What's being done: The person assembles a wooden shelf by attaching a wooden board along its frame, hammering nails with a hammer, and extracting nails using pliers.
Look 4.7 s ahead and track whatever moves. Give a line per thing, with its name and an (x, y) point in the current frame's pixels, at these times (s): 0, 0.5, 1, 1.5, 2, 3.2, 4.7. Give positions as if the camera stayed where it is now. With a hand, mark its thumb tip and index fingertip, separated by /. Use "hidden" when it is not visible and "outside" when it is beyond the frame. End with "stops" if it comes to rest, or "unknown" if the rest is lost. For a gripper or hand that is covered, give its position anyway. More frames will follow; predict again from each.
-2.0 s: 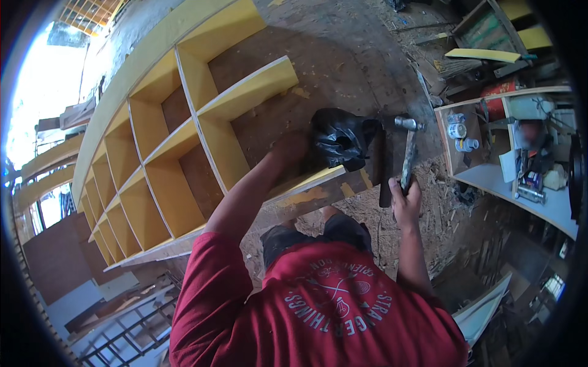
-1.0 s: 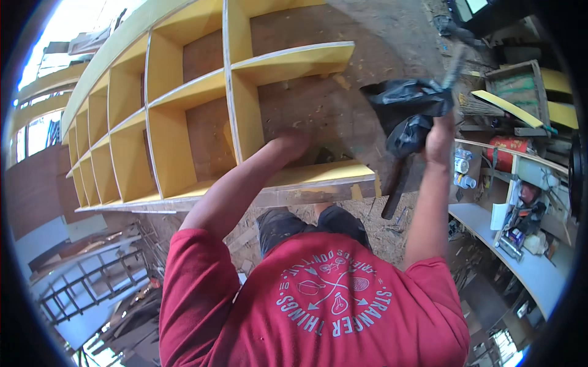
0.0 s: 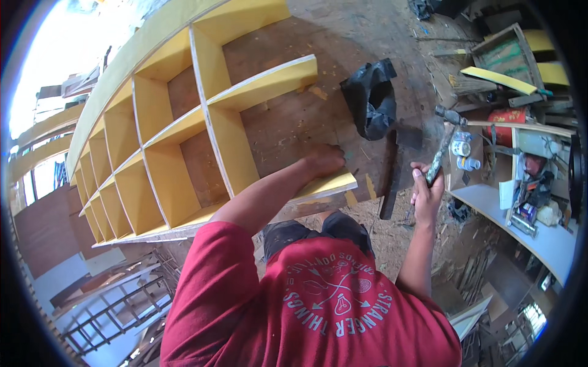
ball-peen hammer: (443, 145) (437, 150) (430, 155) (424, 160) (386, 149) (172, 269) (177, 257)
left hand: (336, 165)/(338, 164) (335, 156)/(335, 153) (336, 157)/(335, 154) (332, 151)/(331, 146) (274, 182)/(280, 182) (194, 290)/(201, 289) (155, 232)/(159, 231)
right hand: (418, 171)/(424, 171) (413, 176)/(419, 176) (406, 184)/(412, 184) (398, 190)/(405, 191) (366, 193)/(375, 190) (192, 291)/(193, 285) (183, 267)/(185, 258)

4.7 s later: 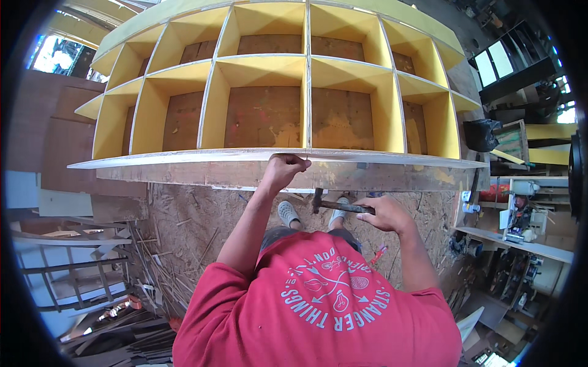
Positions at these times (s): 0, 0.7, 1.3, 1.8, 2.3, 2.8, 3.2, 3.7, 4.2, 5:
ball-peen hammer: (338, 206) (327, 197) (326, 188) (326, 183) (329, 199) (329, 201) (328, 199) (329, 189) (330, 216) (330, 218)
left hand: (308, 163)/(304, 167) (307, 163)/(303, 166) (306, 162)/(302, 166) (305, 160)/(302, 164) (301, 163)/(294, 167) (313, 128)/(298, 138) stops
right hand: (361, 217)/(359, 206) (355, 204)/(348, 194) (356, 201)/(347, 190) (355, 198)/(346, 187) (357, 206)/(350, 195) (355, 212)/(350, 201) (354, 209)/(347, 197) (356, 196)/(351, 186) (358, 209)/(350, 200) (359, 210)/(349, 204)

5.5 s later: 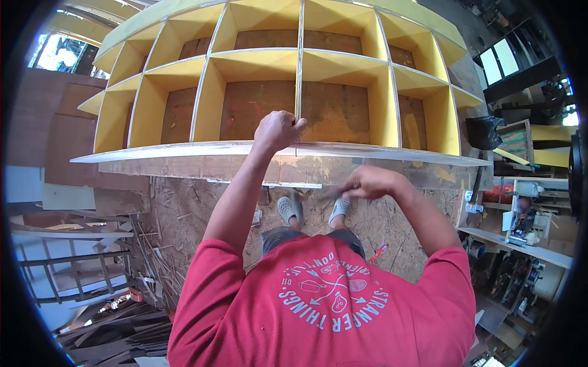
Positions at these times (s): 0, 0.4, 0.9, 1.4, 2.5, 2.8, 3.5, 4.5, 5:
ball-peen hammer: (318, 199) (319, 178) (323, 218) (316, 215) (314, 206) (315, 193) (316, 165) (325, 172) (318, 159)
left hand: (305, 122)/(289, 133) (304, 120)/(289, 132) (304, 122)/(289, 133) (304, 122)/(288, 134) (303, 121)/(288, 132) (302, 121)/(287, 133) (302, 122)/(289, 131) (332, 206)/(334, 191) (329, 193)/(327, 194)
right hand: (348, 198)/(338, 192) (348, 184)/(339, 176) (350, 207)/(338, 200) (342, 193)/(333, 185) (342, 190)/(334, 180) (344, 196)/(333, 185) (344, 176)/(337, 164) (333, 201)/(333, 193) (337, 187)/(335, 179)

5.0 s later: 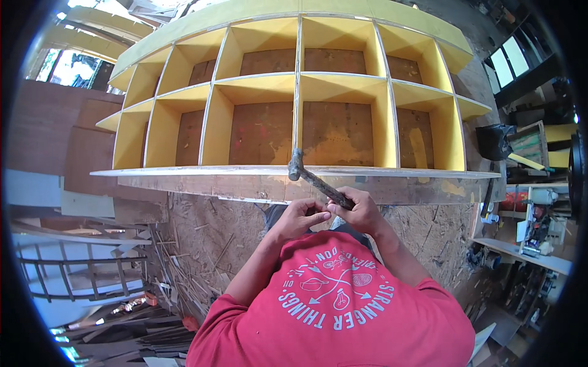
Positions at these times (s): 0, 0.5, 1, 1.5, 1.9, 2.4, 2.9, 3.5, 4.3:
ball-peen hammer: (316, 182) (375, 212) (318, 240) (312, 233) (338, 221) (332, 199) (325, 203) (317, 208) (319, 199)
left hand: (328, 214)/(327, 214) (311, 192)/(314, 194) (300, 196)/(303, 197) (298, 194)/(301, 194) (294, 193)/(294, 190) (296, 185)/(294, 179) (302, 182)/(298, 172) (301, 186)/(299, 177) (302, 181)/(300, 174)
right hand: (334, 208)/(333, 200) (357, 221)/(357, 211) (304, 250)/(300, 245) (294, 252)/(306, 254) (339, 229)/(344, 222) (355, 206)/(349, 196) (346, 210)/(342, 200) (340, 213)/(336, 205) (342, 203)/(337, 197)

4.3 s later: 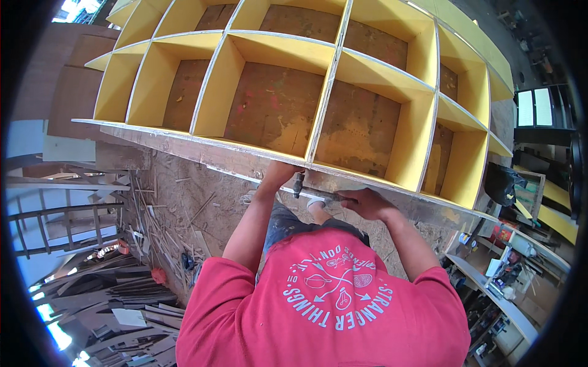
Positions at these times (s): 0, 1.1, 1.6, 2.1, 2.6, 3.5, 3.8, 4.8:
ball-peen hammer: (319, 193) (316, 205) (317, 209) (322, 198) (319, 203) (315, 219) (314, 219) (315, 208)
left hand: (305, 167)/(304, 158) (267, 138)/(264, 150) stops
right hand: (343, 204)/(339, 194) (342, 216)/(334, 203) (345, 215)/(344, 210) (349, 207)/(354, 202) (348, 216)/(349, 211) (343, 220)/(345, 216) (341, 219)/(347, 214) (342, 212)/(343, 207)

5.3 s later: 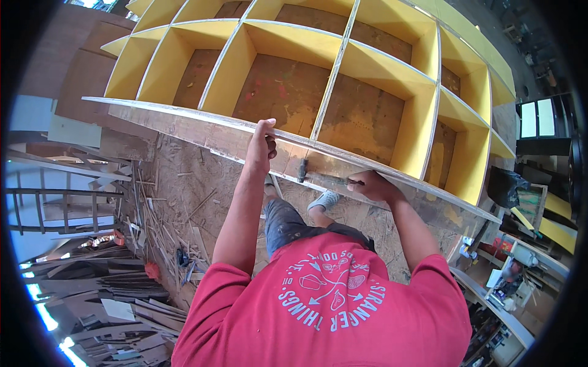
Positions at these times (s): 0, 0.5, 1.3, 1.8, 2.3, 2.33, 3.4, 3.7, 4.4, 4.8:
ball-peen hammer: (325, 177) (314, 214) (325, 177) (311, 222) (324, 175) (321, 175) (316, 188) (319, 174) (314, 185) (321, 182)
right hand: (350, 188)/(354, 189) (342, 212)/(343, 208) (349, 191)/(348, 190) (341, 222)/(344, 219) (347, 186)/(352, 188) (344, 193)/(349, 194) (339, 205)/(336, 198) (341, 192)/(338, 184) (336, 200)/(332, 186) (347, 193)/(341, 183)

